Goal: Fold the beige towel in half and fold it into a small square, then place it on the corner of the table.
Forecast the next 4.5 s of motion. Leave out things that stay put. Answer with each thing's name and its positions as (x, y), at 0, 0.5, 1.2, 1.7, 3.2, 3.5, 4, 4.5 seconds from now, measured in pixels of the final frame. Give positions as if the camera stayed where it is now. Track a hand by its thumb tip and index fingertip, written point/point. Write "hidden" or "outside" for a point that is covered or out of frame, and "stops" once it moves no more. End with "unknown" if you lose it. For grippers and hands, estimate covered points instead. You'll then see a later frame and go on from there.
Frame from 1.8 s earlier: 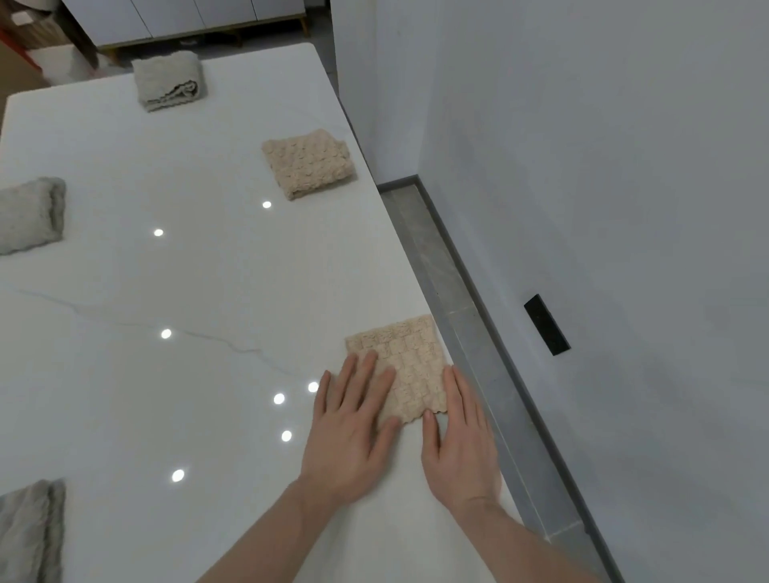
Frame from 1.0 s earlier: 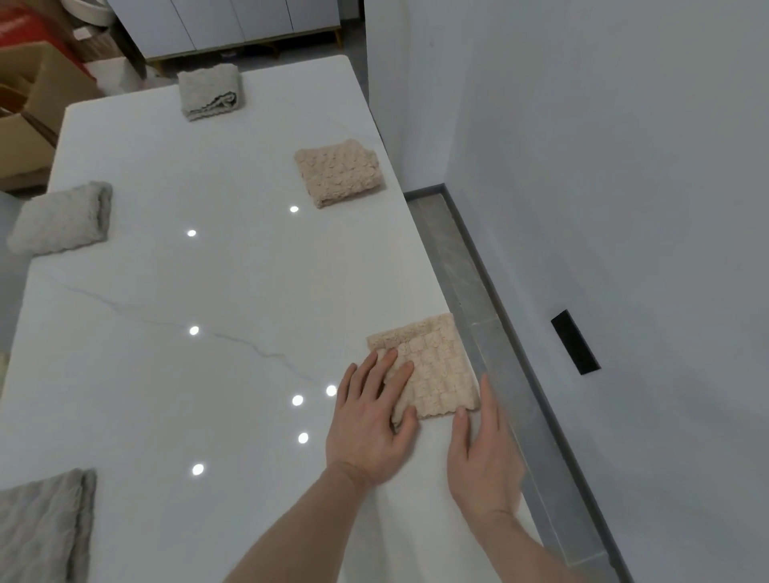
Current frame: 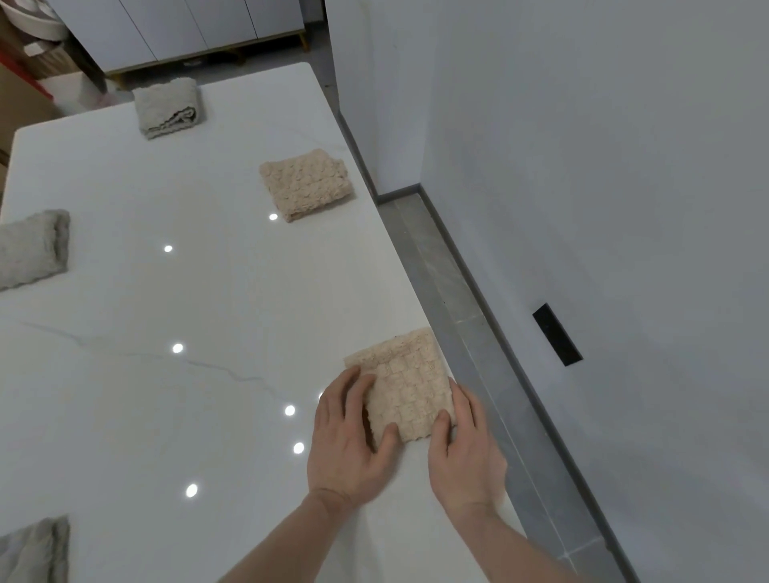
left hand: (391, 425)/(369, 378) (396, 418)/(367, 365) (395, 418)/(369, 366) (395, 420)/(369, 368) outside outside outside outside
right hand: (446, 413)/(451, 383) (449, 406)/(459, 384) (420, 392)/(415, 352) (447, 501)/(461, 448) outside outside outside outside

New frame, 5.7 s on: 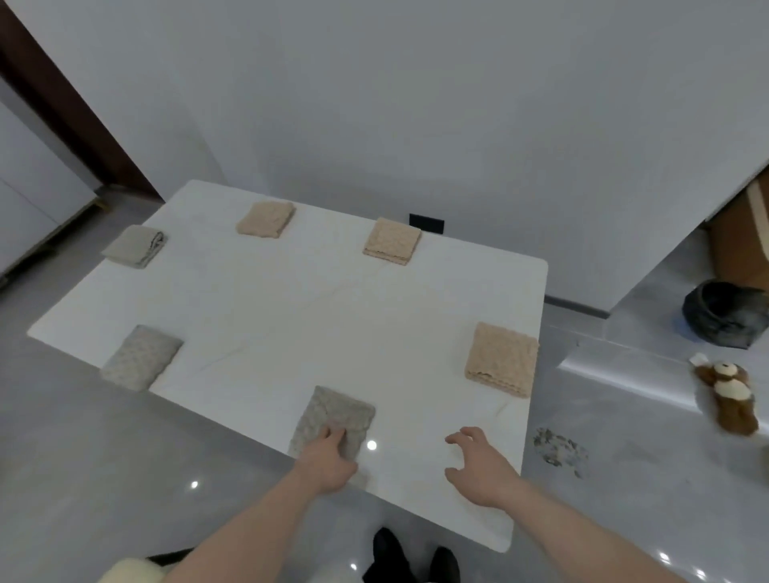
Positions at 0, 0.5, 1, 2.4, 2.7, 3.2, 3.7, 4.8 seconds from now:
gray folded towel: (141, 357) (141, 357) (141, 357) (143, 356) (139, 354) (122, 348) (122, 346) (127, 350)
left hand: (354, 463)/(340, 426) (297, 502)/(296, 470) (193, 456)/(201, 435) (136, 381)/(155, 355) (127, 364)/(145, 349) (101, 284)/(112, 272) (114, 271)/(125, 257) (125, 377)/(142, 351)
right hand: (448, 465)/(447, 434) (370, 473)/(371, 437) (297, 458)/(316, 434) (176, 370)/(196, 360) (173, 360)/(193, 349) (136, 349)/(164, 341) (129, 352)/(159, 347) (234, 413)/(266, 395)

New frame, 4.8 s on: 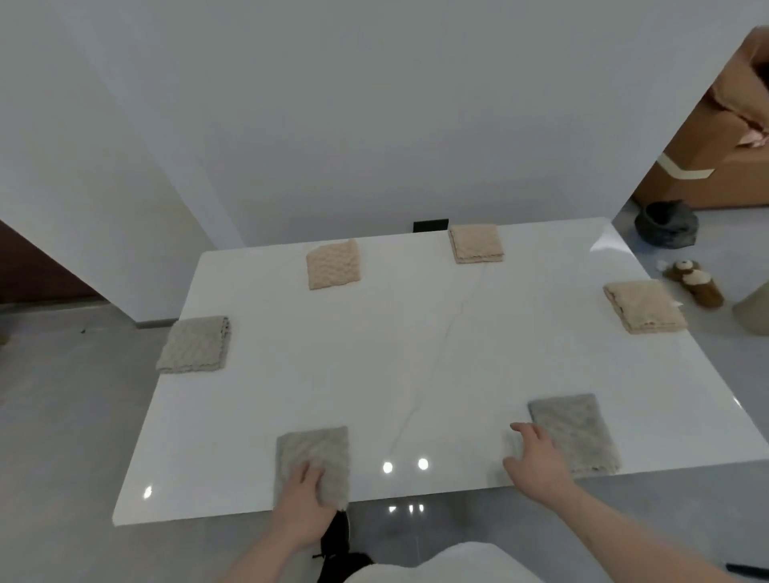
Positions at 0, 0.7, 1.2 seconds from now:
left hand: (335, 497)/(318, 461) (375, 527)/(351, 489) (391, 529)/(377, 504)
right hand: (509, 463)/(514, 431) (550, 493)/(545, 462) (545, 492)/(550, 457)

